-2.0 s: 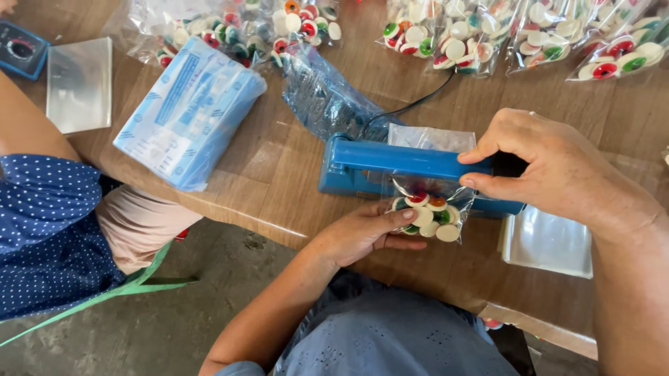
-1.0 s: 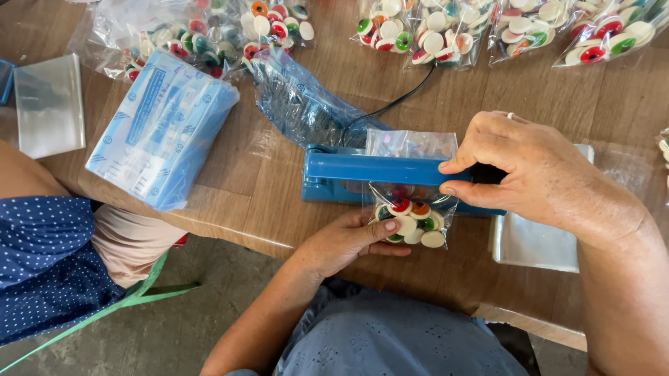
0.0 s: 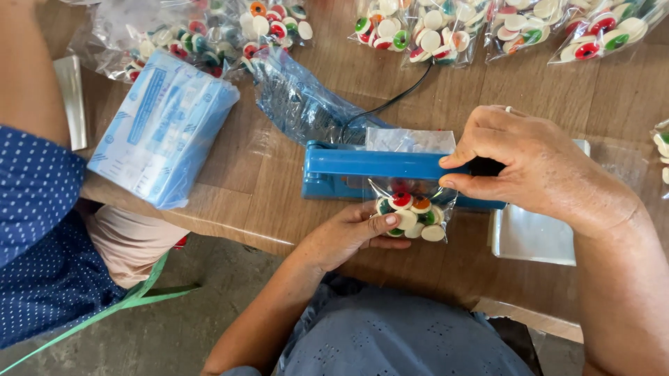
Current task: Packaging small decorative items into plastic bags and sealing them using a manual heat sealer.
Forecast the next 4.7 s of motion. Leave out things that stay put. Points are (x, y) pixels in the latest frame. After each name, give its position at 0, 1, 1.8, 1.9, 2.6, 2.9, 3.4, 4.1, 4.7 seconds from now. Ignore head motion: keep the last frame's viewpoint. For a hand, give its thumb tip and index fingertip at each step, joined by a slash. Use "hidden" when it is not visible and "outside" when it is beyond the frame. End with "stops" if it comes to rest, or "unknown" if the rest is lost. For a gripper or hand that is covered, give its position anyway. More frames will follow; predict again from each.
blue heat sealer with hinged lever: (400, 164) (279, 111) (165, 122) stops
clear bag of colorful craft eyes: (411, 211) (404, 214) (382, 217) (379, 217) (383, 212) (398, 212) (401, 205) (401, 210) (548, 188)
left hand: (396, 217)/(414, 211) (375, 200)/(413, 216) (374, 204)/(406, 200) (372, 200)/(407, 212) (371, 200)/(404, 225) (374, 204)/(411, 211) (391, 217)/(409, 212) (388, 223)/(385, 231) (453, 270)/(477, 230)
right hand: (449, 182)/(451, 169) (283, 78)/(274, 20) (353, 209)/(356, 160) (364, 212)/(368, 158) (372, 212)/(386, 156) (365, 161)/(369, 132) (372, 126)/(371, 127) (405, 106)/(392, 110) outside

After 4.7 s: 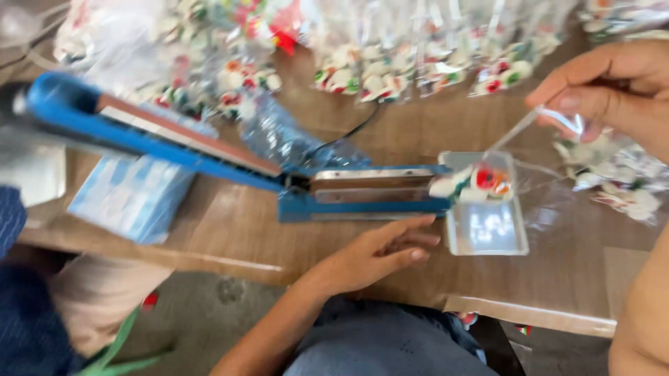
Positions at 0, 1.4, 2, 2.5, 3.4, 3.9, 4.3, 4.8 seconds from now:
clear bag of red and green craft eyes: (503, 74) (503, 74) (485, 111) (423, 184) (414, 193) (415, 200) (418, 213) (404, 218)
left hand: (417, 258)/(433, 225) (398, 235)/(423, 228) (405, 219)/(402, 171) (427, 216)/(406, 148) (399, 213)/(407, 189) (372, 213)/(407, 189) (375, 239)/(408, 198) (357, 226)/(399, 190)
right hand: (557, 96)/(536, 89) (526, 64)/(530, 56) (531, 80)/(543, 72) (462, 147)/(454, 154) (430, 201)/(430, 174) (461, 173)/(449, 176) (467, 166)/(448, 182) (423, 213)/(429, 188)

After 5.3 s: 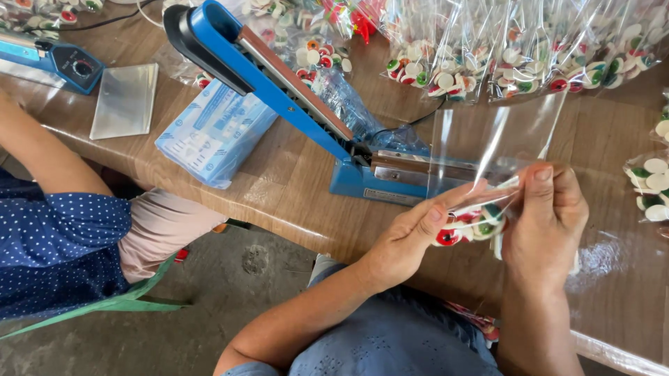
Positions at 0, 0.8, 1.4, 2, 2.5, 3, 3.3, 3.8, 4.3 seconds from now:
blue heat sealer with hinged lever: (276, 84) (276, 84) (276, 84) (349, 82) (440, 149) (428, 160) (425, 162) (424, 165) (419, 169)
clear bag of red and green craft eyes: (470, 219) (432, 205) (434, 206) (434, 201) (433, 202) (431, 207) stops
left hand: (440, 211)/(475, 187) (427, 208)/(430, 202) (426, 208)/(436, 206) (423, 200)/(435, 203) (422, 202)/(434, 201) (422, 207)/(431, 206) (423, 207)/(432, 207) (423, 211)/(430, 210) (423, 212)/(429, 213)
right hand: (544, 169)/(522, 188) (433, 187)/(420, 147) (412, 131)/(406, 83) (391, 51)/(339, 51) (469, 156)/(478, 138) (457, 171)/(456, 153) (458, 174)/(455, 156) (461, 176)/(459, 160) (461, 179)/(456, 166)

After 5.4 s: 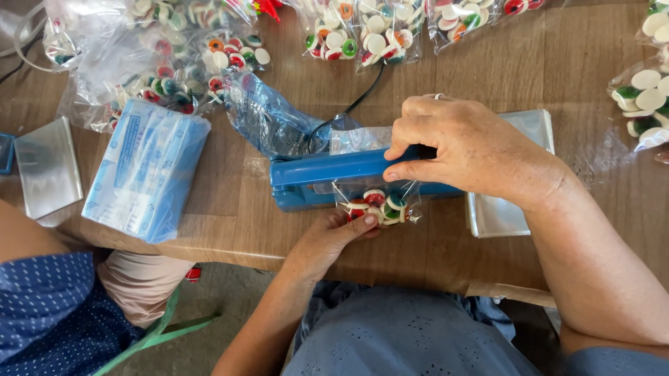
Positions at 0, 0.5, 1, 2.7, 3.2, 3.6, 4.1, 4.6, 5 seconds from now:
blue heat sealer with hinged lever: (359, 167) (356, 166) (355, 165) (153, 148) stops
clear bag of red and green craft eyes: (376, 204) (377, 205) (386, 204) (414, 168) (408, 165) (403, 163) (394, 170) (408, 175) (400, 169)
left hand: (373, 218)/(382, 208) (373, 217)/(384, 209) (363, 200)/(384, 201) (371, 198)/(390, 197) unknown
right hand: (390, 176)/(397, 160) (388, 178)/(398, 161) (389, 174)/(394, 159) (386, 192)/(371, 196) (375, 169)/(362, 121) unknown

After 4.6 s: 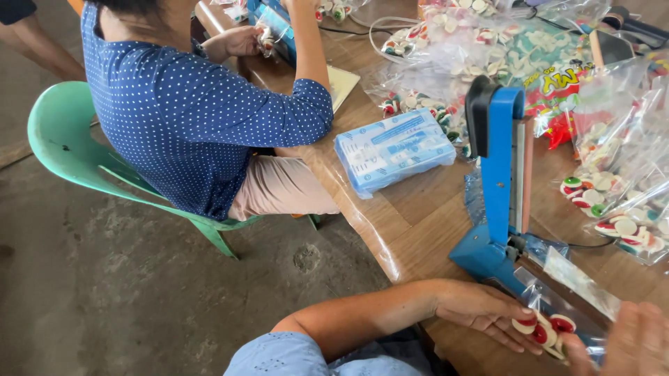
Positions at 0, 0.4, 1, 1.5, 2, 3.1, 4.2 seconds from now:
clear bag of red and green craft eyes: (548, 329) (532, 317) (557, 327) (537, 326) (536, 325) outside outside
left hand: (529, 313)/(548, 338) (532, 314)/(547, 332) (538, 327)/(546, 333) (536, 324)/(541, 327) (554, 329)/(559, 333) (555, 349)/(570, 347) (529, 308)/(566, 341)
right hand: (566, 337)/(626, 300) (529, 312)/(555, 273) (566, 247)/(557, 252) (578, 251)/(574, 257) (604, 258)/(596, 253) outside outside/(668, 124)

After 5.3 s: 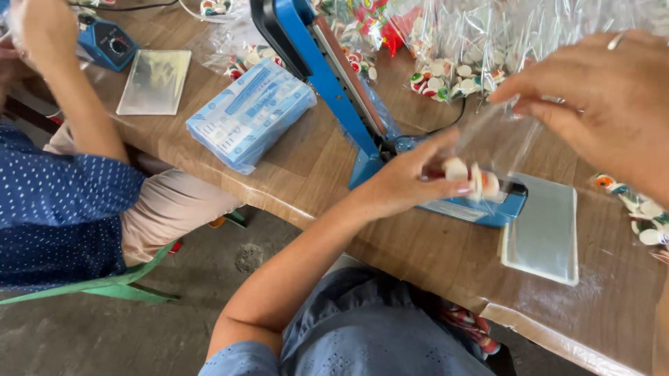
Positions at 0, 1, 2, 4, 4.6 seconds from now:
blue heat sealer with hinged lever: (334, 84) (334, 84) (334, 84) (477, 157) (450, 166)
clear bag of mostly white-backed craft eyes: (474, 178) (466, 210) (465, 231) (449, 217) (443, 220)
left hand: (465, 188)/(456, 133) (453, 192)/(470, 183) (467, 241)/(476, 204) (439, 206)/(446, 207) (438, 209)/(442, 207)
right hand: (518, 107)/(497, 95) (533, 175)/(506, 182) (536, 179)/(507, 203) (529, 149)/(502, 126) (487, 177)/(472, 157)

